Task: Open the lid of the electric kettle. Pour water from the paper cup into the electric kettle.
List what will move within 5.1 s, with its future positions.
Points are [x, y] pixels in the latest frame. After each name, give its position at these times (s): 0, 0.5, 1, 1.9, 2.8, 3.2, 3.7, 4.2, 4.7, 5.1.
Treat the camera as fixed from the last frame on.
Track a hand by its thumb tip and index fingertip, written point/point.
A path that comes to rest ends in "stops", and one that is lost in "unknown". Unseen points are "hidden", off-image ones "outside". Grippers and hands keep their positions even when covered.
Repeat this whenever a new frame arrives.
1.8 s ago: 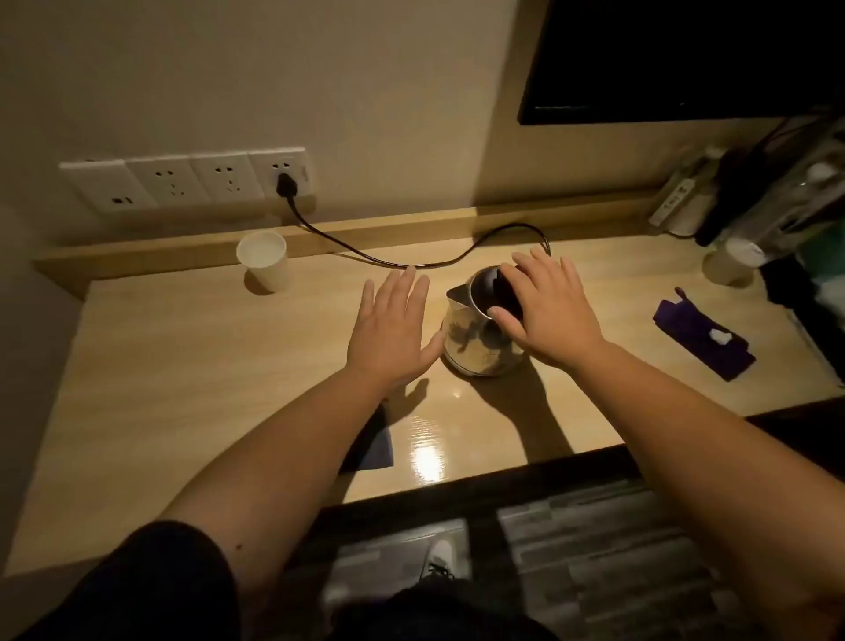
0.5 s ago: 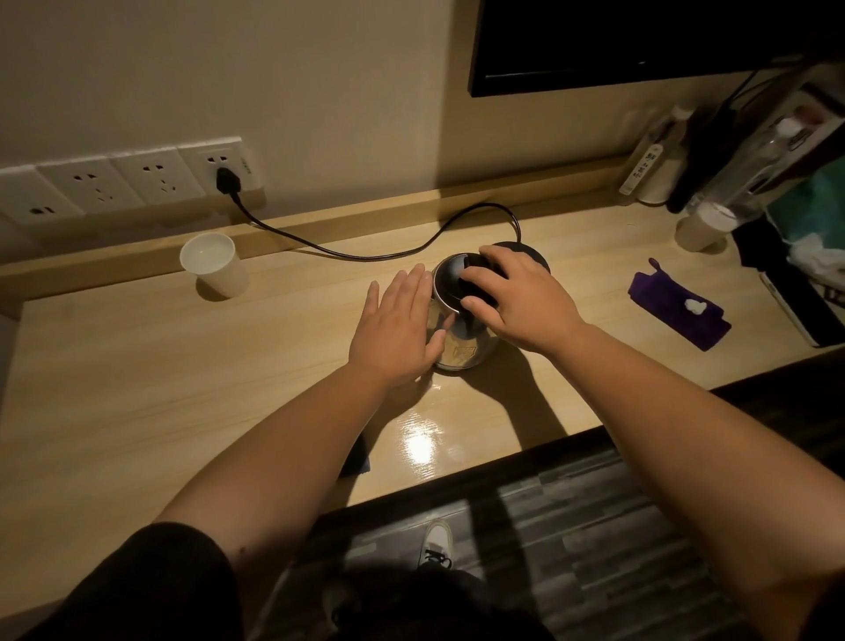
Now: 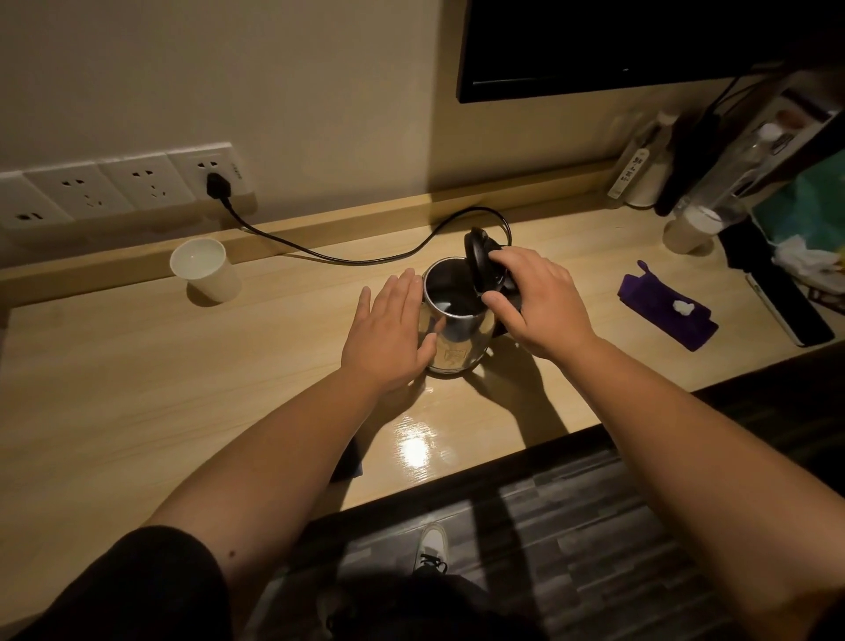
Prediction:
black kettle lid: [481, 260] [524, 257] [517, 254] stops
white paper cup: [205, 270] [205, 270] [205, 270] [205, 270] [205, 270] [204, 265] [204, 258] [263, 269] [336, 288] [377, 283]
left hand: [433, 328]/[419, 276] [434, 326]/[416, 277] [430, 331]/[412, 279] [228, 371]/[173, 329] [229, 303]/[185, 266] [230, 293]/[191, 263] [236, 287]/[195, 252] [285, 306]/[248, 254] [349, 329]/[316, 266] [386, 325]/[356, 259]
right hand: [487, 290]/[491, 258] [509, 289]/[525, 271] [508, 285]/[520, 269] [267, 358]/[276, 309] [237, 284]/[243, 253] [221, 283]/[227, 257] [231, 271]/[234, 248] [316, 317]/[323, 290] [411, 356]/[412, 331] [474, 386]/[476, 360]

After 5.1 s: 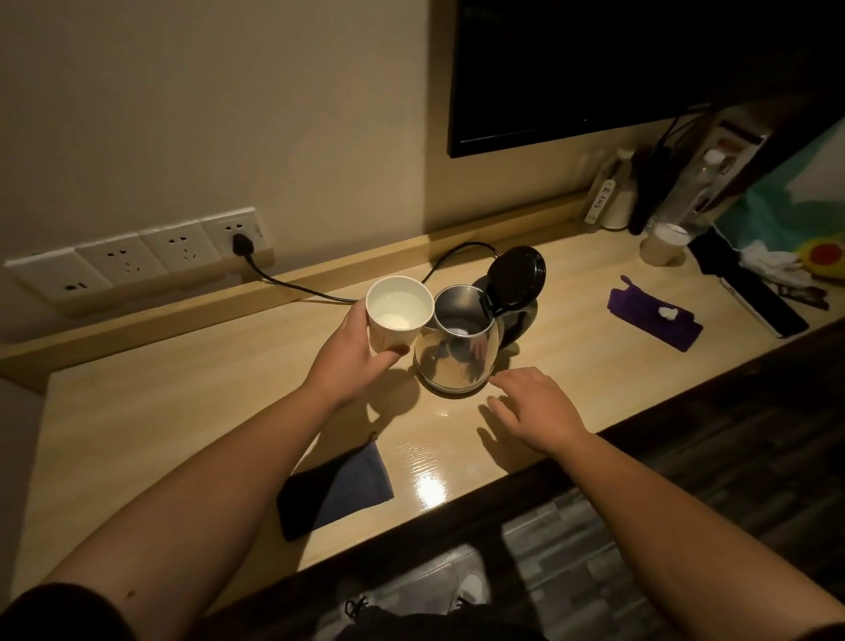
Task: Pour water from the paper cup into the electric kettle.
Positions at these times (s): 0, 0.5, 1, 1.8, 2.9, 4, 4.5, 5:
white paper cup: [397, 312] [414, 293] [419, 279] [424, 285] [434, 283] stops
left hand: [406, 349]/[375, 294] [416, 329]/[389, 276] [411, 315]/[395, 259] [411, 319]/[403, 265] [416, 318]/[414, 264] [409, 316]/[410, 262] [408, 316]/[412, 266] [408, 313]/[414, 270]
right hand: [490, 398]/[488, 376] [507, 403]/[522, 371] stops

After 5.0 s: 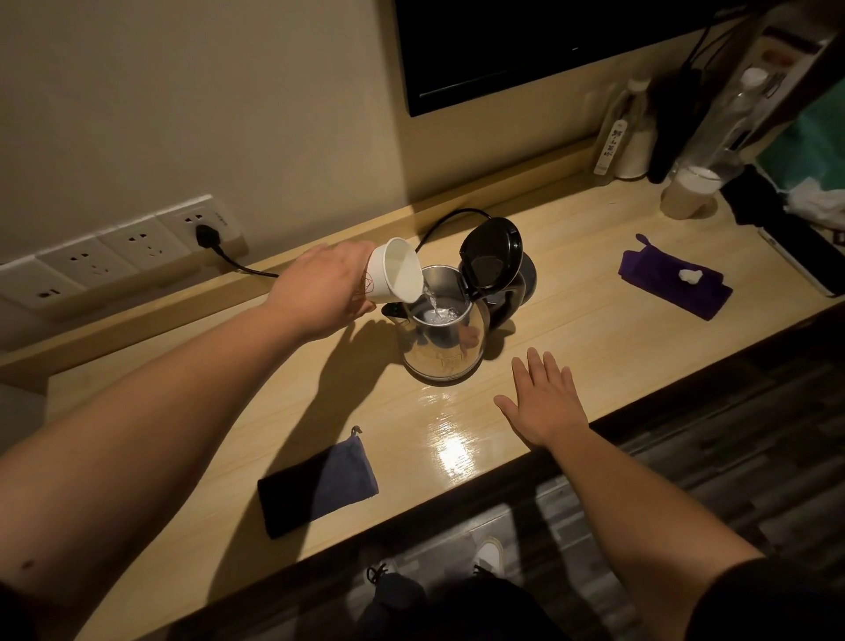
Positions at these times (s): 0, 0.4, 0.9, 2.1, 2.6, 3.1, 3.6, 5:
white paper cup: [392, 272] [395, 272] [393, 272] [402, 270] [407, 273] [407, 275] [407, 275] [186, 362]
left hand: [374, 304]/[376, 255] [375, 305]/[377, 253] [370, 301]/[377, 246] [369, 293]/[392, 239] [370, 289]/[398, 236] [369, 292]/[399, 236] [371, 294]/[401, 234] [214, 387]/[173, 350]
right hand: [499, 390]/[518, 354] [499, 391]/[517, 354] [498, 391]/[517, 353] [498, 391]/[517, 354] [499, 391]/[517, 354] [498, 391]/[517, 353] [498, 391]/[517, 353] [207, 379]/[207, 335]

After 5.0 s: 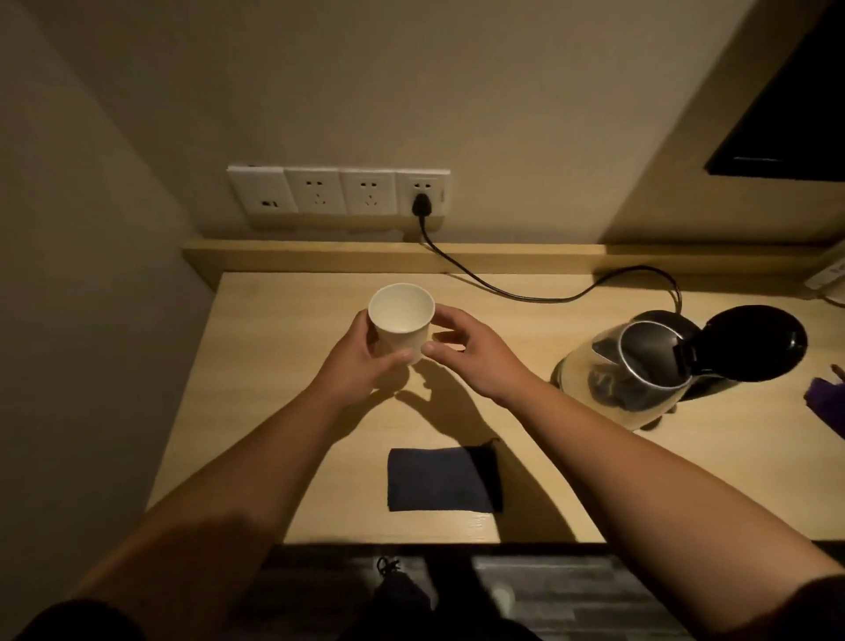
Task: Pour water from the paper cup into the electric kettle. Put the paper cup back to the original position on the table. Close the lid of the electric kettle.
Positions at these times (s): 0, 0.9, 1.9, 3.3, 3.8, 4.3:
black kettle lid: [751, 342] [751, 342] [751, 342] [751, 342] [735, 336] [680, 331]
white paper cup: [401, 320] [395, 272] stops
left hand: [413, 352]/[382, 301] [389, 295]/[378, 265] [374, 309]/[360, 283] [588, 422]/[565, 369] [613, 391]/[610, 338] [596, 396]/[604, 341]
right hand: [421, 345]/[426, 302] [393, 291]/[405, 259] [422, 303]/[431, 279] [686, 452]/[679, 439] [772, 353]/[768, 323] [683, 351]/[686, 316]

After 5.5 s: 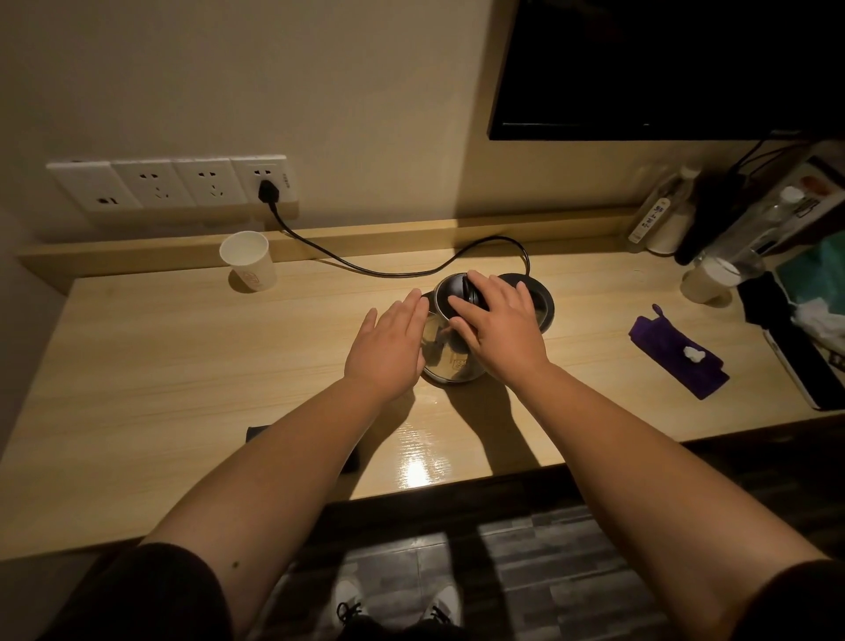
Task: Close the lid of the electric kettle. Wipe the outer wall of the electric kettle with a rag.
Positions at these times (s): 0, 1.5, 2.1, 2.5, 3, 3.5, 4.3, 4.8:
black kettle lid: [459, 295] [452, 300] [452, 300] [452, 300] [452, 300] [452, 300] [451, 299] [439, 301]
dark blue rag: [310, 449] [310, 449] [316, 453] [320, 468] [320, 472] [328, 431] [378, 337] [385, 360]
left hand: [421, 346]/[422, 293] [316, 461]/[311, 415] [326, 473]/[320, 420] [324, 494]/[318, 450] [333, 501]/[321, 458] [327, 446]/[318, 422] [377, 351]/[362, 326] [391, 375]/[369, 359]
right hand: [457, 316]/[455, 298] [347, 462]/[346, 425] [341, 470]/[340, 436] [342, 486]/[336, 450] [345, 488]/[337, 453] [368, 438]/[366, 406] [480, 321]/[488, 283] [464, 328]/[467, 292]

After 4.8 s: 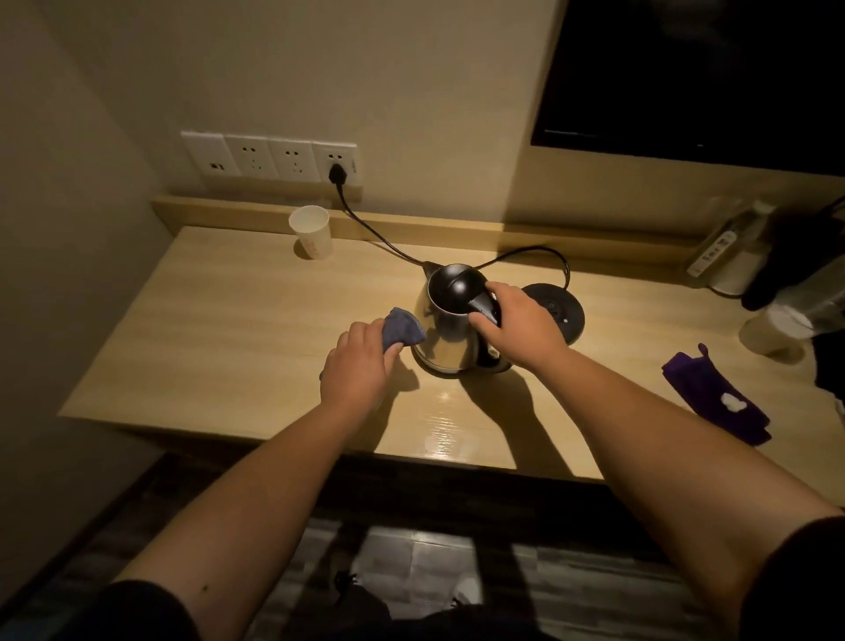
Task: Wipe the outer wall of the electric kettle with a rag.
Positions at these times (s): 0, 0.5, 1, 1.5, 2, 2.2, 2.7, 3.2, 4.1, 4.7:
steel electric kettle: [454, 321] [418, 307] [420, 300] [432, 303] [442, 305] [443, 306] [449, 302] [448, 303] [455, 301] [451, 295]
black kettle lid: [457, 287] [424, 273] [425, 264] [438, 268] [451, 271] [452, 272] [465, 268] [465, 269] [468, 262] [471, 258]
dark blue rag: [397, 330] [342, 317] [365, 286] [396, 245] [421, 249] [420, 253] [422, 257] [416, 255] [434, 254] [407, 262]
left hand: [395, 340]/[381, 324] [337, 326]/[326, 315] [364, 296]/[356, 269] [391, 248]/[392, 238] [410, 254]/[412, 233] [406, 257]/[418, 247] [410, 257]/[424, 263] [405, 259]/[412, 279] [431, 270]/[425, 250] [397, 265]/[405, 267]
right hand: [471, 313]/[484, 283] [417, 299]/[450, 277] [414, 288]/[448, 274] [434, 290]/[461, 275] [453, 294]/[477, 275] [455, 299]/[476, 277] [471, 290]/[483, 272] [472, 290]/[484, 273] [471, 282]/[484, 273] [481, 276]/[487, 271]

